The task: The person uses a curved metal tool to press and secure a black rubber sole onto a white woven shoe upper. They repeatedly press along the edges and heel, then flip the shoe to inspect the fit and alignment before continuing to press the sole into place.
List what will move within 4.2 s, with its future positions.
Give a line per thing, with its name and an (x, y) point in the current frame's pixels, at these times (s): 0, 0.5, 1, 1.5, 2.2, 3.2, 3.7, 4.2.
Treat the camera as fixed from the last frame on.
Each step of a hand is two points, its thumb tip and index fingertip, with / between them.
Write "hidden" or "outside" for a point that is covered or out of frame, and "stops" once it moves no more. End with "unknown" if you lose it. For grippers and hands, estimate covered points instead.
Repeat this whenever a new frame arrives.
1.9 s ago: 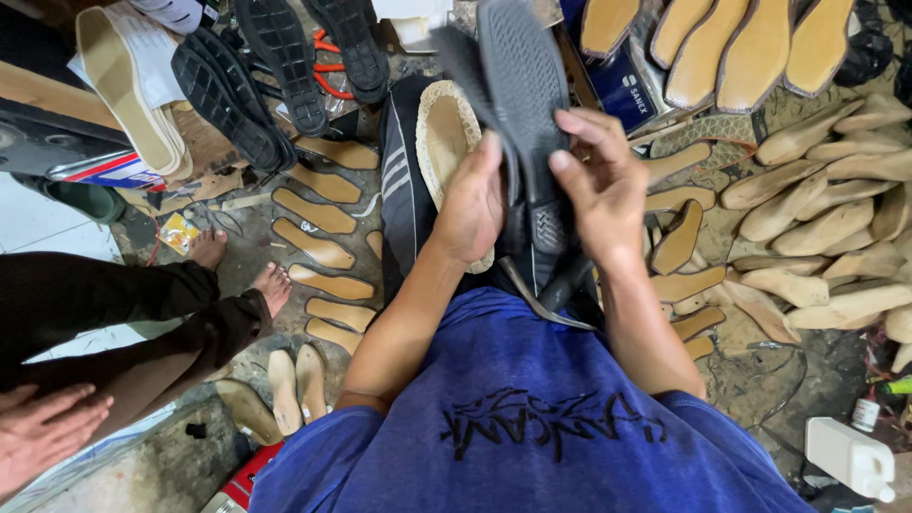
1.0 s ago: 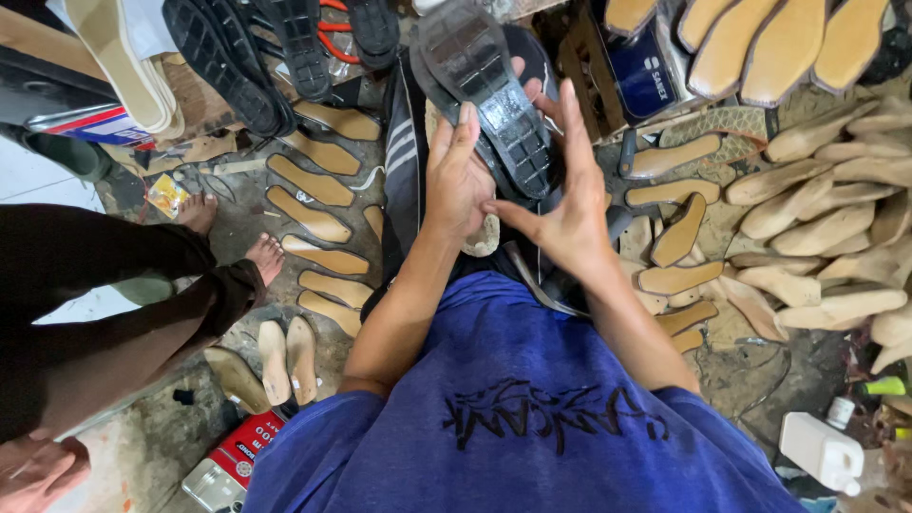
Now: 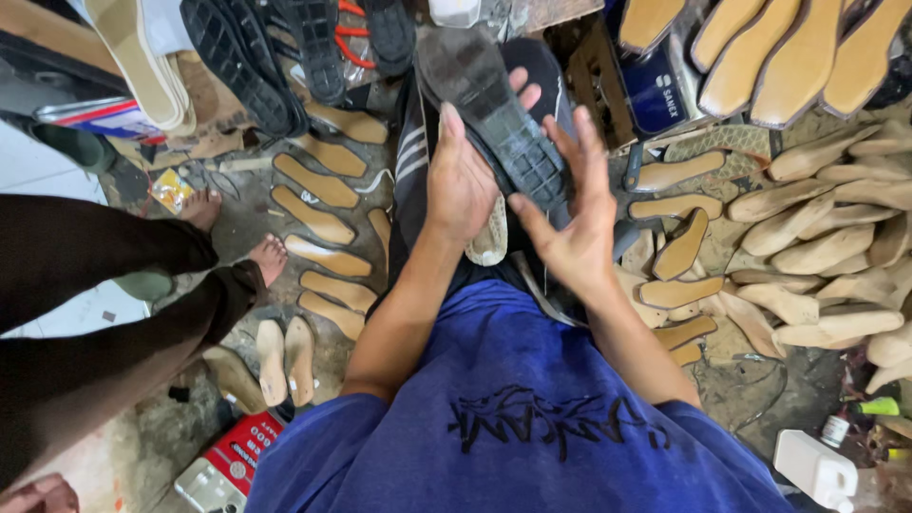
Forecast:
pair of black rubber soles: (493, 121) (617, 76) outside outside stops
white woven shoe on wooden last: (486, 235) (486, 235) (486, 235) (486, 235) (479, 171) (475, 176) stops
left hand: (440, 109)/(491, 69) (474, 125)/(476, 90) (440, 150)/(445, 127) (440, 152)/(441, 128) (442, 118)/(461, 99) (441, 121)/(459, 99) (441, 130)/(461, 116) (443, 131)/(459, 115)
right hand: (512, 199)/(590, 109) (598, 154)/(732, 81) outside (577, 35)/outside (490, 159)/(520, 103) outside unknown

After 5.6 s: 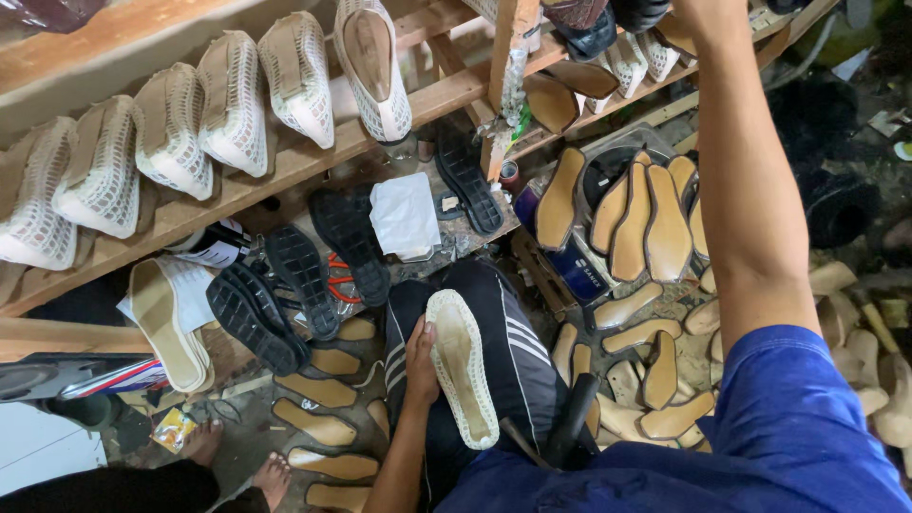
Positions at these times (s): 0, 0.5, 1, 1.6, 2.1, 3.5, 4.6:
white woven shoe on wooden last: (462, 368) (460, 366) (447, 364) (447, 364) (447, 364) (369, 334) (363, 337)
black rubber sole: hidden hidden hidden (428, 310) (483, 289) (413, 363) (411, 363)
left hand: (430, 326)/(440, 310) (428, 325)/(435, 305) (519, 305)/(496, 251) (359, 292)/(446, 247) (409, 289)/(432, 244) (394, 335)/(353, 301) (391, 337)/(354, 308)

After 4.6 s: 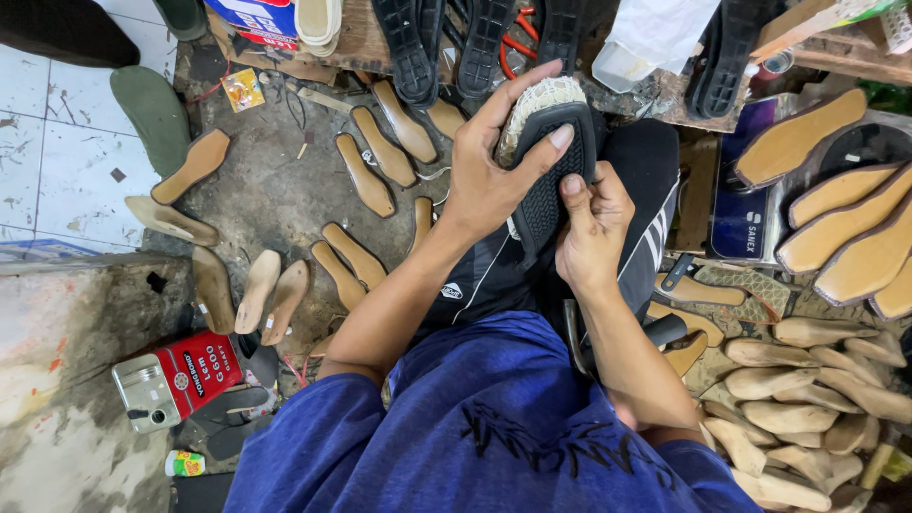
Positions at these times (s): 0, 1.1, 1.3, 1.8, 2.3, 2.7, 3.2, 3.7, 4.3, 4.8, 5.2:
white woven shoe on wooden last: (539, 111) (550, 117) (540, 116) (537, 121) (540, 120) (539, 119) (532, 126) (508, 126) (488, 124) stops
black rubber sole: (547, 178) (575, 176) (558, 184) (550, 188) (552, 184) (552, 183) (538, 193) (505, 189) (474, 165) (473, 162) (469, 158)
left hand: (565, 134)/(554, 70) (589, 138)/(565, 68) (573, 143)/(551, 72) (562, 141)/(553, 83) (561, 137)/(556, 79) (563, 136)/(560, 83) (550, 137)/(558, 92) (497, 114)/(508, 85) (448, 85)/(457, 58) (450, 83)/(460, 54) (485, 150)/(464, 100)
right hand: (570, 178)/(566, 176) (596, 176)/(588, 170) (580, 181)/(577, 177) (571, 183)/(567, 181) (571, 184)/(569, 184) (571, 183)/(569, 182) (554, 189)/(554, 196) (513, 199)/(509, 204) (492, 199)/(502, 226) (493, 191)/(504, 221) (496, 186)/(495, 210)

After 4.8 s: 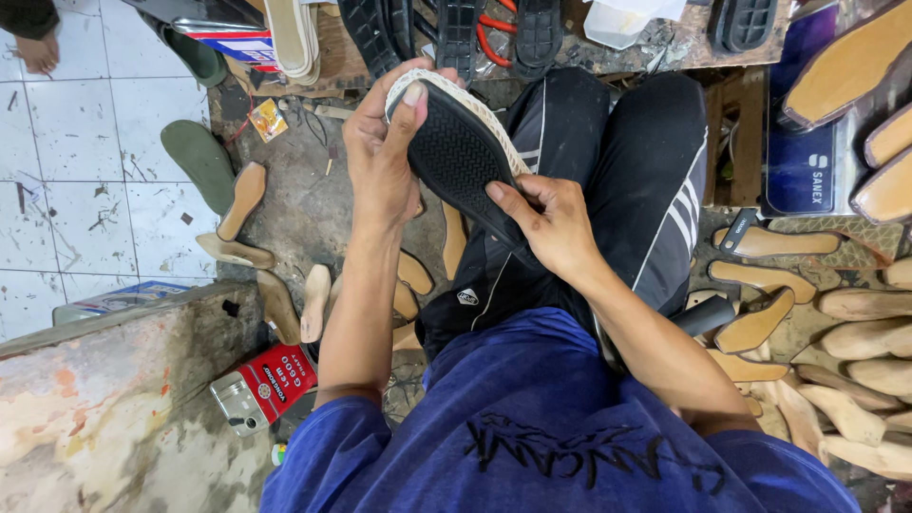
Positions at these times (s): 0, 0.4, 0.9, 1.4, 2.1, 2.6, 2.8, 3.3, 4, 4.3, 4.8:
white woven shoe on wooden last: (467, 125) (468, 120) (498, 126) (592, 183) (611, 206) (613, 200) (613, 199) (615, 192) (575, 236) (607, 164) (574, 166)
black rubber sole: (465, 164) (463, 159) (505, 176) (602, 224) (599, 271) (599, 266) (599, 264) (597, 255) (578, 285) (616, 213) (579, 218)
left hand: (417, 94)/(425, 59) (472, 150)/(444, 102) (500, 160)/(457, 91) (525, 240)/(500, 202) (595, 259)/(591, 220) (594, 255)/(586, 219) (595, 253)/(586, 220) (599, 238)/(581, 209) (611, 248)/(617, 178) (631, 223)/(631, 151) (604, 237)/(621, 166)
right hand: (494, 188)/(514, 215) (498, 181)/(503, 204) (548, 226)/(537, 205) (652, 227)/(740, 174) (615, 269)/(660, 226) (612, 267)/(651, 228) (612, 265)/(651, 226) (606, 247)/(702, 154) (588, 286)/(668, 184) (616, 224)/(677, 194) (604, 216)/(634, 201)

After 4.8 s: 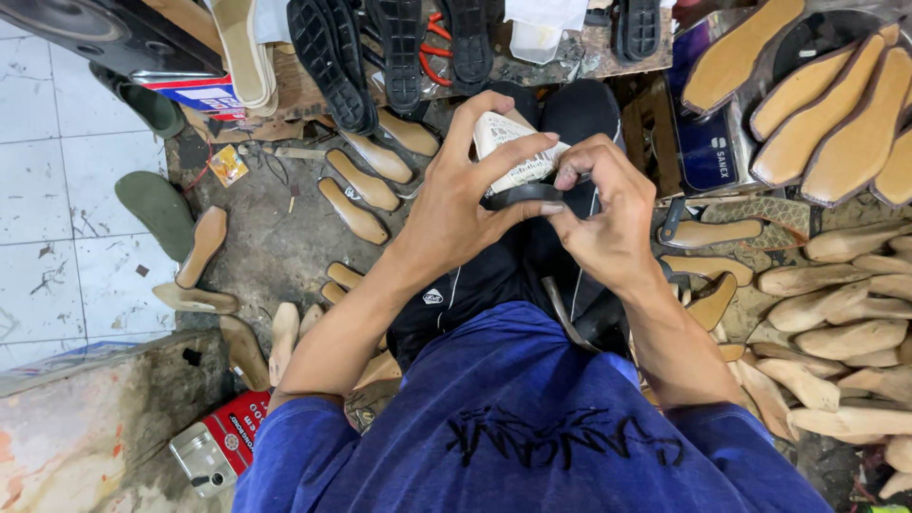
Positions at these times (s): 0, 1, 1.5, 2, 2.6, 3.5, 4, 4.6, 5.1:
white woven shoe on wooden last: (513, 150) (470, 160) (528, 165) (536, 164) (549, 172) (546, 172) (539, 172) (530, 163) (525, 168)
black rubber sole: (524, 195) (475, 195) (528, 192) (537, 191) (545, 199) (553, 202) (553, 202) (539, 192) (533, 197)
left hand: (548, 210)/(551, 139) (485, 205)/(471, 160) (513, 203)/(500, 159) (516, 194)/(504, 168) (539, 207)/(538, 165) (530, 204)/(535, 169) (546, 213)/(551, 165) (309, 248)/(296, 251) (356, 210)/(334, 194)
right hand: (547, 196)/(568, 174) (497, 206)/(518, 167) (526, 206)/(534, 187) (524, 195)/(536, 166) (556, 204)/(563, 193) (582, 207)/(600, 180) (582, 203)/(601, 190) (599, 191)/(614, 174) (587, 200)/(601, 183)

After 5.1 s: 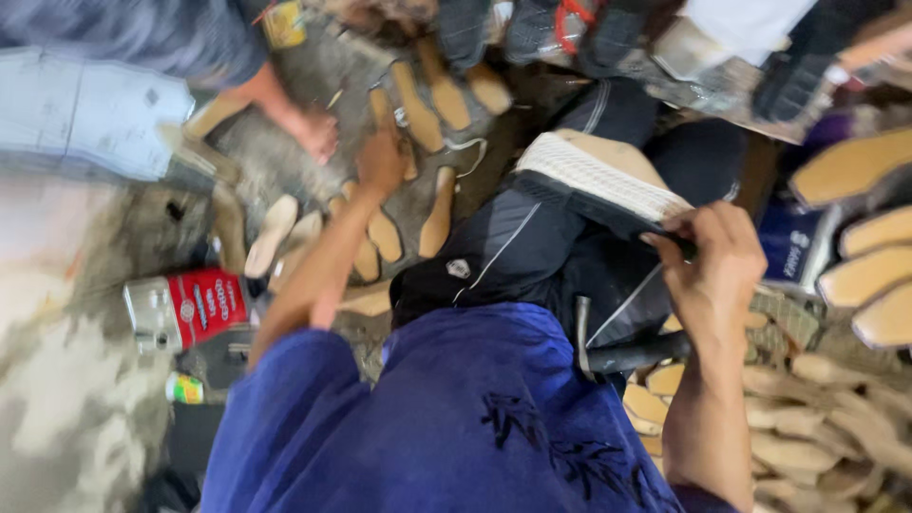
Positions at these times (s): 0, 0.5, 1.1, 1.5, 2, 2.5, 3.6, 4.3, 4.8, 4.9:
white woven shoe on wooden last: (606, 178) (613, 186) (598, 185) (594, 187) (598, 192) (605, 198) (670, 186) (699, 184) (701, 204) (702, 203)
black rubber sole: (598, 211) (613, 222) (601, 224) (600, 220) (600, 225) (605, 231) (676, 213) (665, 215) (659, 251) (661, 247)
left hand: (403, 137)/(388, 111) (613, 234)/(644, 184) (638, 251)/(678, 204) (640, 240)/(674, 215) (662, 254)/(690, 226) (664, 255)/(694, 221) (687, 230)/(719, 177) (656, 224)/(697, 157) (666, 258)/(695, 219) (672, 252)/(694, 221)
right hand: (650, 238)/(676, 229) (640, 240)/(670, 234) (656, 252)/(686, 243) (654, 251)/(693, 240) (673, 255)/(699, 251) (670, 258)/(708, 246) (710, 257)/(762, 212) (648, 224)/(711, 203) (653, 245)/(689, 249) (649, 246)/(689, 248)

